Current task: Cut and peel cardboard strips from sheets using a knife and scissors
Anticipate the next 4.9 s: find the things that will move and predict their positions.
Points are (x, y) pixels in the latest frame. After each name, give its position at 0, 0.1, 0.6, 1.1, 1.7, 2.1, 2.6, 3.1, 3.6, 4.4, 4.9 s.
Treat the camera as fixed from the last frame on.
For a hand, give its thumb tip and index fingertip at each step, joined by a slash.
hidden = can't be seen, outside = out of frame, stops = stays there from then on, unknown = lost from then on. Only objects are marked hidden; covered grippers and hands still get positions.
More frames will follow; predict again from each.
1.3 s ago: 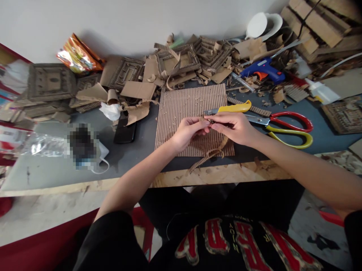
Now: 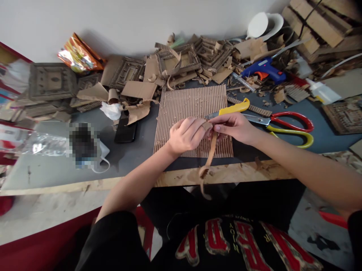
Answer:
thin cardboard strip: (211, 154) (204, 152) (198, 153) (248, 135) (212, 86) (221, 104) (212, 104) (214, 106) (214, 105) (217, 103) (211, 102)
left hand: (209, 130)/(204, 128) (209, 130)/(204, 128) (209, 124)/(205, 125) (211, 124)/(211, 128) (191, 105)/(192, 116) (210, 119)/(209, 123) (211, 125)/(211, 125) (210, 125)/(209, 128) (211, 125)/(210, 127) (214, 125)/(209, 129) (214, 124)/(206, 123)
right hand: (214, 129)/(204, 125) (214, 128)/(206, 123) (214, 123)/(206, 110) (216, 121)/(204, 115) (212, 127)/(214, 130) (213, 123)/(211, 120) (215, 125)/(214, 125) (214, 126)/(213, 127) (213, 125)/(213, 127) (219, 122)/(223, 126) (213, 127)/(212, 128)

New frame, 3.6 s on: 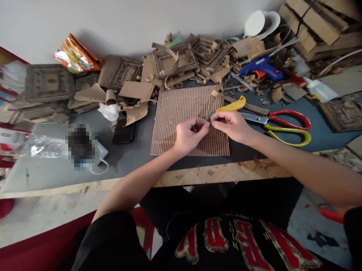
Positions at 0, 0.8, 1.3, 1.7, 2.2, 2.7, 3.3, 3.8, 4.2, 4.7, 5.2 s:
thin cardboard strip: (211, 105) (215, 103) (209, 101) (197, 102) (195, 104) (207, 102) (199, 89) (194, 97) (194, 97) (196, 98) (198, 98)
yellow utility knife: (230, 108) (230, 108) (230, 108) (230, 108) (230, 108) (226, 110) (229, 105) (221, 116) (221, 117) stops
left hand: (208, 124)/(208, 127) (212, 124)/(207, 128) (212, 124)/(204, 122) (208, 123)/(207, 122) (208, 124)/(207, 123) (205, 119)/(202, 118) (193, 113)/(189, 108) (198, 114)/(193, 108) (199, 115)/(186, 112) (198, 115)/(188, 115) (199, 117)/(188, 115)
right hand: (211, 125)/(211, 127) (216, 121)/(220, 126) (211, 126)/(210, 128) (213, 124)/(213, 125) (214, 124)/(216, 124) (220, 114)/(216, 110) (224, 110)/(223, 97) (216, 121)/(212, 112) (215, 122)/(211, 113) stops

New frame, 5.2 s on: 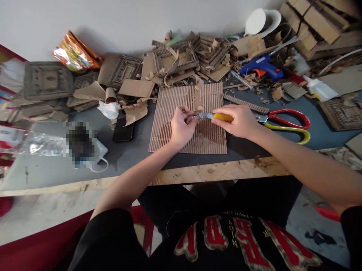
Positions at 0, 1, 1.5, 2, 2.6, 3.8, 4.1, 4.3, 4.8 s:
thin cardboard strip: (199, 96) (202, 100) (185, 101) (184, 106) (190, 94) (194, 91) (189, 98) (192, 100) (200, 97)
yellow utility knife: (221, 117) (233, 102) (236, 106) stops
left hand: (199, 116)/(188, 114) (202, 118)/(190, 117) (204, 125)/(201, 120) (212, 126)/(205, 126) (208, 125)/(206, 128) (209, 126)/(207, 129) (211, 128)/(207, 130) (209, 127)/(204, 130) (211, 124)/(206, 118)
right hand: (212, 121)/(211, 113) (224, 104)/(230, 84) (211, 123)/(207, 112) (213, 121)/(209, 122) (214, 123)/(212, 119) (218, 123)/(219, 125) (221, 122)/(223, 125) (218, 124)/(218, 123) (215, 122)/(212, 121)

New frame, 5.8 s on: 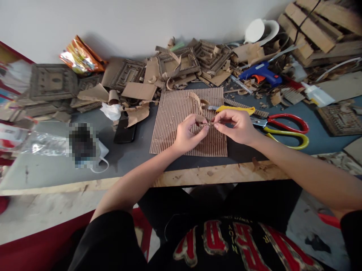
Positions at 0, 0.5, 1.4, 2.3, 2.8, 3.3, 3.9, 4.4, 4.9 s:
thin cardboard strip: (200, 106) (205, 101) (212, 103) (214, 107) (211, 111) (210, 110) (206, 112) (210, 107) (206, 110)
left hand: (207, 126)/(205, 125) (208, 126)/(206, 125) (215, 132)/(204, 132) (208, 126)/(204, 130) (213, 129)/(205, 128) (213, 130)/(209, 135) (214, 129)/(202, 133) (211, 128)/(204, 135) (215, 132)/(208, 136)
right hand: (214, 127)/(214, 125) (212, 129)/(212, 122) (212, 129)/(211, 128) (214, 126)/(215, 121) (211, 130)/(213, 129) (216, 129)/(218, 130) (214, 127)/(212, 127) (213, 127)/(213, 128) (218, 126)/(221, 128)

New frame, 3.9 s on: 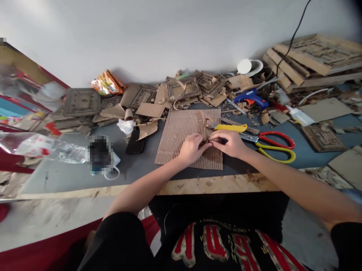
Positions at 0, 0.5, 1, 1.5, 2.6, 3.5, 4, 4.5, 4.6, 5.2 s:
thin cardboard strip: (205, 127) (208, 124) (204, 126) (203, 121) (210, 125) (206, 122) (192, 116) (201, 117) stops
yellow utility knife: (229, 128) (229, 128) (229, 128) (229, 128) (229, 128) (226, 127) (219, 121) (216, 133) stops
left hand: (212, 142)/(202, 145) (209, 141)/(203, 147) (212, 144)/(206, 148) (205, 135)/(206, 137) (210, 141)/(204, 143) (199, 131)/(199, 136) (190, 125)/(194, 129) (194, 128)/(199, 130) stops
right hand: (211, 140)/(209, 140) (211, 140)/(210, 141) (214, 140)/(217, 142) (213, 135)/(212, 133) (211, 139)/(218, 144) (222, 127)/(219, 120) (223, 124)/(221, 120) (211, 137)/(213, 133) stops

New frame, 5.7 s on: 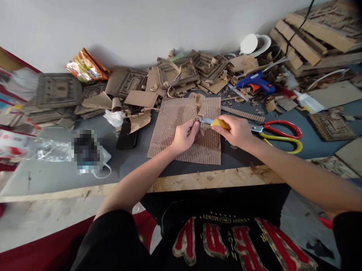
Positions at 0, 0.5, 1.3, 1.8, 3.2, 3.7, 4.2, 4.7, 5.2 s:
thin cardboard strip: (198, 105) (192, 108) (199, 113) (212, 121) (197, 105) stops
yellow utility knife: (218, 123) (223, 114) (226, 116) (226, 114) (224, 117) (219, 123) stops
left hand: (199, 122)/(200, 131) (195, 119)/(200, 122) (208, 135)/(206, 133) (207, 133)/(202, 141) (189, 114)/(192, 121) (193, 115)/(195, 123) (193, 116)/(195, 124) (196, 119)/(195, 127) (196, 119)/(196, 129)
right hand: (211, 129)/(215, 122) (219, 116)/(222, 105) (214, 126)/(212, 127) (215, 125)/(216, 127) (220, 121)/(219, 114) (212, 128)/(212, 118) stops

